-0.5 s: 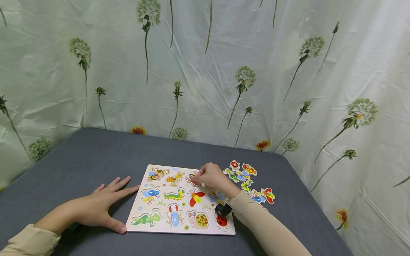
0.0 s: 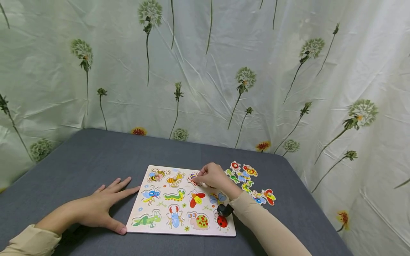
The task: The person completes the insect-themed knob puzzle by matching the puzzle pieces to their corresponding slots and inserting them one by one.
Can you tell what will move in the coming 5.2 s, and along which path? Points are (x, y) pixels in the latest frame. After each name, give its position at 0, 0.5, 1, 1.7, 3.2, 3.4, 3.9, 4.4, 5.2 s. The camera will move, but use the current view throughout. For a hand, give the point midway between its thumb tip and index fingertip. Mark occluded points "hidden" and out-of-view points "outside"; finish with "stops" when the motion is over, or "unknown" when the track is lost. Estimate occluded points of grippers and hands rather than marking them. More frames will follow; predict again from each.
right hand: (193, 182) (193, 180) (193, 181) (193, 181) (221, 166) (226, 165) (239, 164) (246, 165) (249, 169)

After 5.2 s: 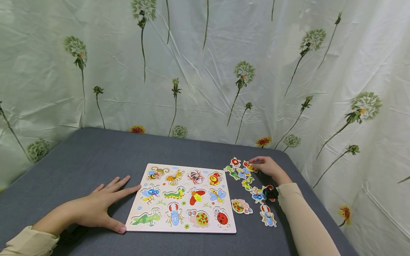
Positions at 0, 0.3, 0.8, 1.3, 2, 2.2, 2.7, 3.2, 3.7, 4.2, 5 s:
red and yellow bug puzzle piece: (250, 167) (251, 167) (251, 167) (253, 167) (254, 168) (254, 168) (255, 168) (253, 167) (246, 167) (237, 169) (227, 173)
right hand: (249, 165) (249, 166) (249, 166) (253, 167) (255, 168) (254, 168) (256, 167) (254, 168) (247, 168) (237, 169) (227, 173)

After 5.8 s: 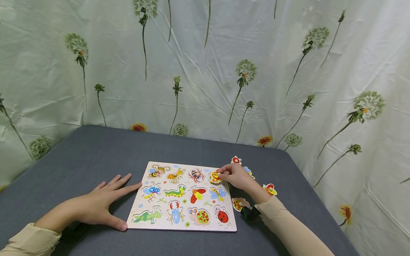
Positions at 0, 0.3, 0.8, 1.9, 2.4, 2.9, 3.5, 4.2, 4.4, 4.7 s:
right hand: (216, 177) (214, 178) (214, 178) (214, 178) (223, 170) (236, 167) (246, 174) (255, 189) (257, 191) (258, 194)

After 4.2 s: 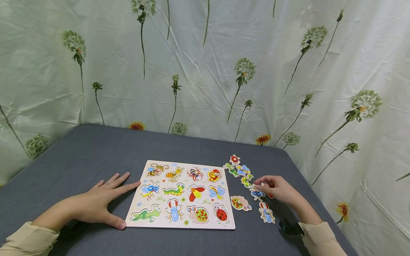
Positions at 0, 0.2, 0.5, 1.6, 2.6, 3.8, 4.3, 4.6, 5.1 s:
blue-headed fly puzzle piece: (257, 193) (257, 193) (256, 192) (256, 192) (255, 193) (255, 194) (256, 190) (252, 184) (229, 179)
right hand: (254, 187) (256, 189) (257, 193) (256, 192) (255, 194) (256, 195) (256, 192) (252, 186) (230, 181)

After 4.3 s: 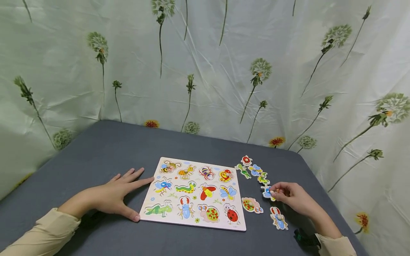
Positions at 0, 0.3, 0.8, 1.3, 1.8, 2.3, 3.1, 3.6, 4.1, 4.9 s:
blue-headed fly puzzle piece: (268, 193) (264, 186) (241, 180) (223, 178) (209, 178) (196, 180) (182, 181) (171, 183) (163, 185) (161, 186)
right hand: (268, 195) (264, 188) (242, 182) (223, 180) (210, 180) (195, 180) (180, 181) (169, 184) (163, 186) (159, 188)

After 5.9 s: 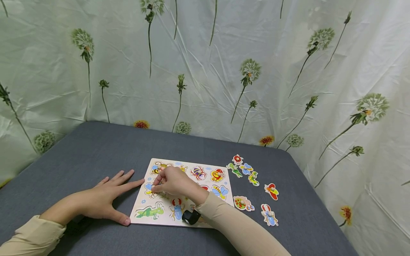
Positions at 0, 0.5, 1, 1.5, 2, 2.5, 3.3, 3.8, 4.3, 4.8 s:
green caterpillar puzzle piece: (253, 178) (253, 178) (253, 178) (253, 178) (253, 178) (253, 178) (253, 178) (255, 179) (261, 176) (263, 175)
right hand: (150, 191) (152, 191) (163, 187) (178, 183) (195, 179) (218, 176) (250, 177) (254, 180) (261, 179) (262, 179)

